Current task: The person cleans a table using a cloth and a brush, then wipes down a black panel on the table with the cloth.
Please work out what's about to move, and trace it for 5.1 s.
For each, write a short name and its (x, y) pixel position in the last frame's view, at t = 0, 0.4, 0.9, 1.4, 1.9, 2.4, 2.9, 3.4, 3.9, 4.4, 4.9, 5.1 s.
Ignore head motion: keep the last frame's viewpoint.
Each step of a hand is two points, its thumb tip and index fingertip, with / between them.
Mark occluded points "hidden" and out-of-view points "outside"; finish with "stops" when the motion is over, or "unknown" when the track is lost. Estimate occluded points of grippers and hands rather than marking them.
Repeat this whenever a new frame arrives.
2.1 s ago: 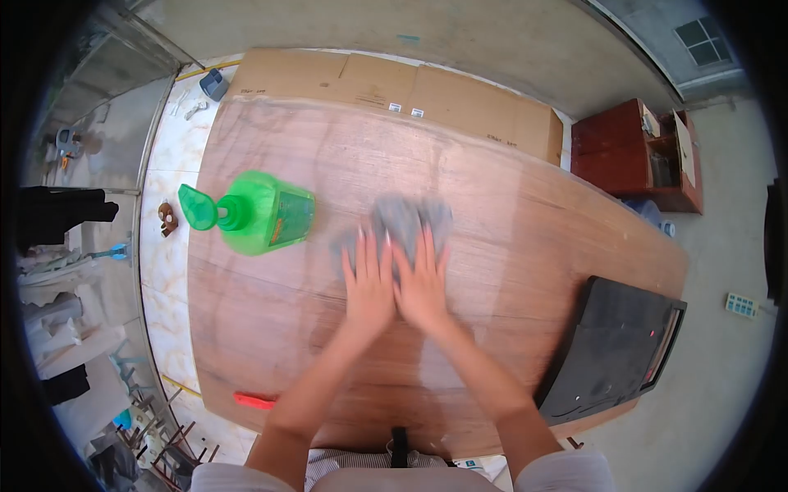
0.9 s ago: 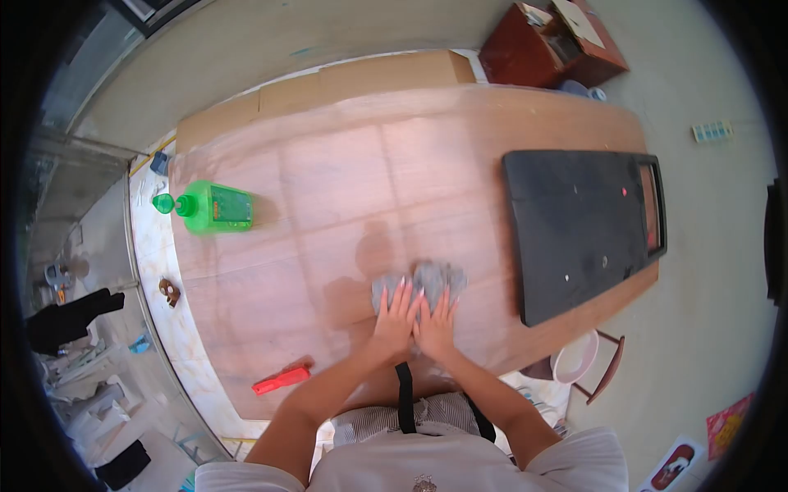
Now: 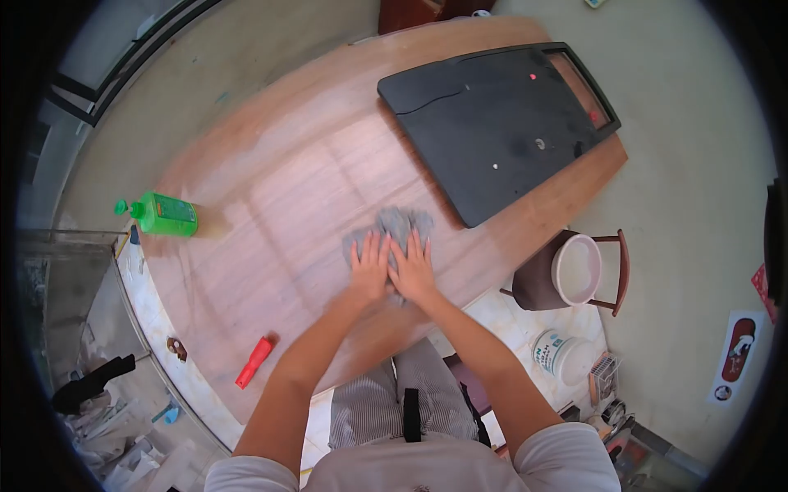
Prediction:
gray cleaning cloth: (390, 241) (423, 292) (434, 238) (431, 242) (334, 93) (346, 114) (369, 153) (322, 79) (391, 183) (327, 90) (344, 112) (381, 170)
left hand: (393, 285)/(385, 238) (425, 330)/(419, 294) (444, 271)/(431, 238) (441, 274)/(424, 242) (333, 109)/(320, 85) (349, 136)/(337, 110) (371, 180)/(356, 148) (326, 97)/(310, 77) (404, 216)/(383, 184) (329, 105)/(317, 85) (353, 139)/(336, 115) (389, 201)/(371, 173)
right hand: (387, 267)/(391, 240) (425, 321)/(427, 295) (445, 262)/(440, 236) (441, 264)/(429, 242) (332, 103)/(323, 86) (352, 125)/(342, 107) (377, 168)/(362, 148) (324, 88)/(312, 75) (408, 205)/(388, 182) (331, 99)/(319, 82) (356, 127)/(340, 110) (395, 187)/(377, 168)

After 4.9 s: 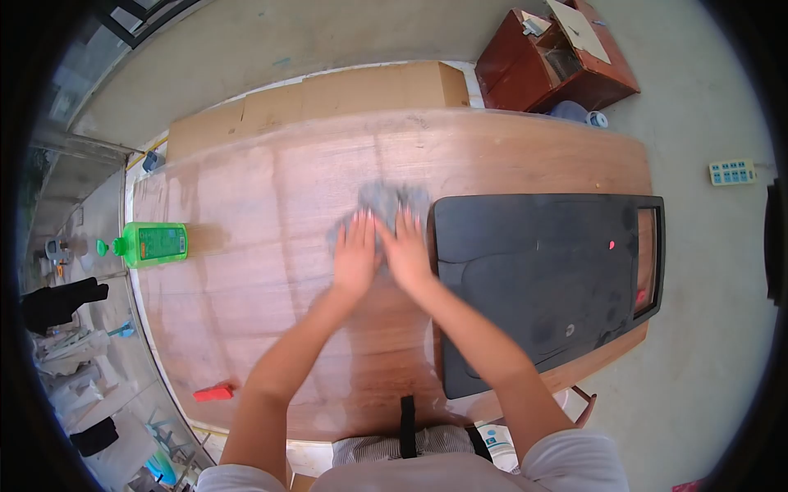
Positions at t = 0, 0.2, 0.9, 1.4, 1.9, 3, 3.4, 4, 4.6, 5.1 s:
gray cleaning cloth: (382, 218) (392, 310) (379, 126) (401, 175) (411, 123) (428, 159) (504, 159) (497, 139) (487, 137) (482, 155)
left hand: (378, 256)/(370, 219) (385, 343)/(379, 310) (372, 141)/(367, 110) (396, 202)/(393, 162) (406, 138)/(401, 106) (422, 178)/(426, 152) (497, 169)/(500, 149) (480, 151)/(487, 125) (471, 155)/(475, 124) (468, 180)/(473, 138)
right hand: (387, 245)/(376, 216) (397, 337)/(388, 311) (376, 131)/(370, 110) (404, 191)/(398, 162) (413, 133)/(406, 108) (438, 178)/(429, 154) (512, 173)/(504, 151) (492, 150)/(488, 128) (480, 149)/(479, 120) (483, 183)/(478, 139)

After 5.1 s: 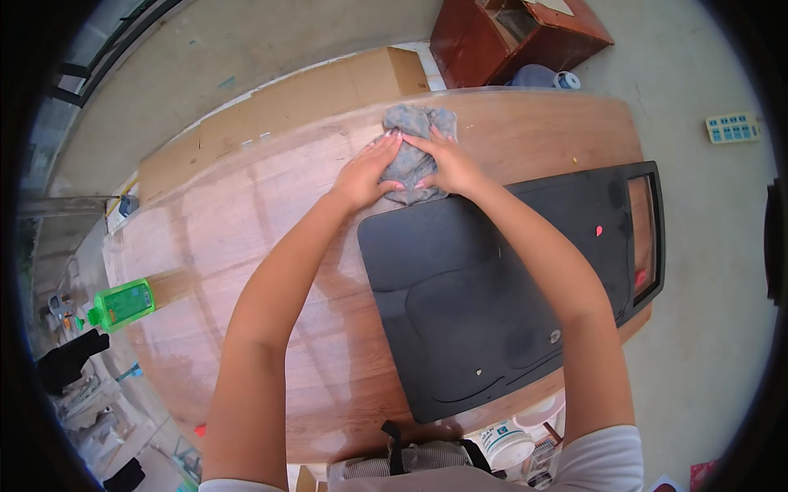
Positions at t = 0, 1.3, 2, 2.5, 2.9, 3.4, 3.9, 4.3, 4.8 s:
gray cleaning cloth: (414, 153) (394, 149) (391, 153) (399, 109) (396, 154) (393, 109) (301, 198) (360, 136) (302, 226)
left hand: (400, 187)/(399, 135) (386, 190)/(379, 138) (379, 202)/(376, 150) (379, 136)/(376, 92) (377, 211)/(383, 163) (377, 130)/(370, 92) (307, 256)/(283, 218) (338, 169)/(334, 128) (303, 287)/(286, 250)
right hand: (422, 185)/(405, 134) (402, 187)/(383, 128) (403, 199)/(380, 139) (395, 132)/(390, 84) (413, 196)/(391, 152) (390, 124)/(385, 82) (320, 228)/(278, 205) (358, 159)/(348, 116) (316, 257)/(289, 237)

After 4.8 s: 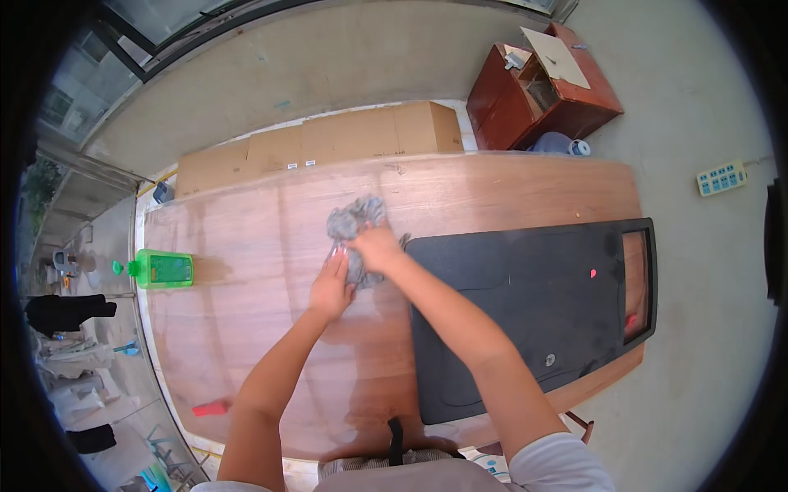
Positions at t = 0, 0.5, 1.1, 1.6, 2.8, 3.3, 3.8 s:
gray cleaning cloth: (359, 239) (367, 369) (402, 434) (504, 416) (548, 403) (527, 414) (526, 413)
left hand: (350, 288)/(343, 255) (350, 408)/(350, 381) (379, 460)/(388, 438) (472, 433)/(490, 412) unknown
right hand: (367, 265)/(347, 246) (370, 390)/(353, 369) (391, 457)/(396, 436) (490, 435)/(501, 416) (530, 422)/(541, 400) (514, 429)/(524, 410) (514, 430)/(523, 410)

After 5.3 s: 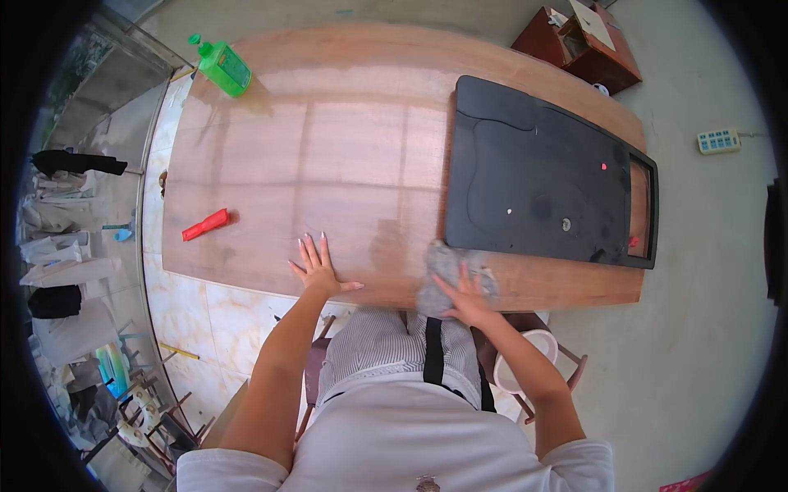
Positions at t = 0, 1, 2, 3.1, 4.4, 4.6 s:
gray cleaning cloth: (453, 280) (349, 234) (362, 274) (273, 277) (249, 267) (252, 269)
left hand: (361, 289)/(318, 236) (323, 295)/(313, 276) (357, 281)/(320, 274) (225, 277)/(225, 276) (220, 260)/(222, 264) (227, 259)/(228, 263)
right hand: (444, 317)/(435, 276) (343, 264)/(329, 224) (410, 293)/(404, 278) (304, 251)/(309, 240) (227, 253)/(237, 253) (237, 254)/(247, 254)

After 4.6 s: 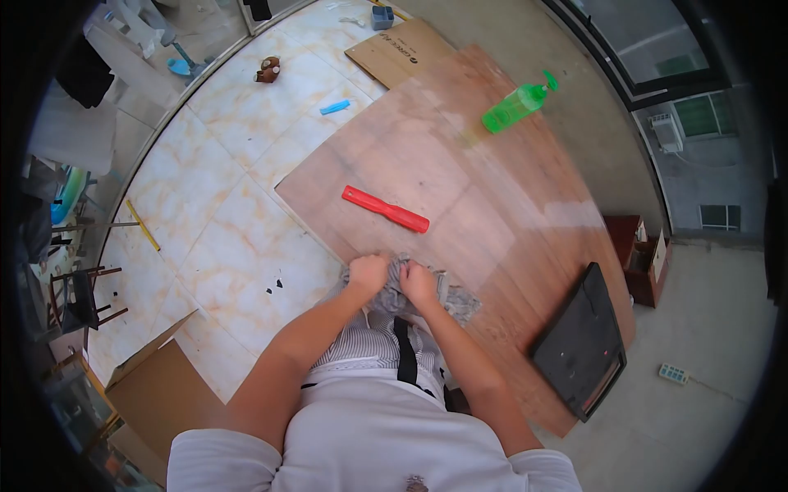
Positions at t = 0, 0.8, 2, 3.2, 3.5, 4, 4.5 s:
gray cleaning cloth: (410, 292) (406, 288) (412, 291) (415, 293) (421, 299) (428, 302) (445, 309)
left hand: (387, 261)/(379, 262) (360, 256)/(356, 255) (364, 257)/(357, 263) (366, 256)/(361, 261) (395, 268)/(386, 269) (407, 277)/(397, 276) (404, 307)/(426, 283)
right hand: (401, 265)/(407, 270) (377, 250)/(385, 255) (379, 257)/(386, 261) (378, 257)/(385, 261) (407, 274)/(411, 279) (418, 281)/(422, 286) (405, 308)/(429, 285)

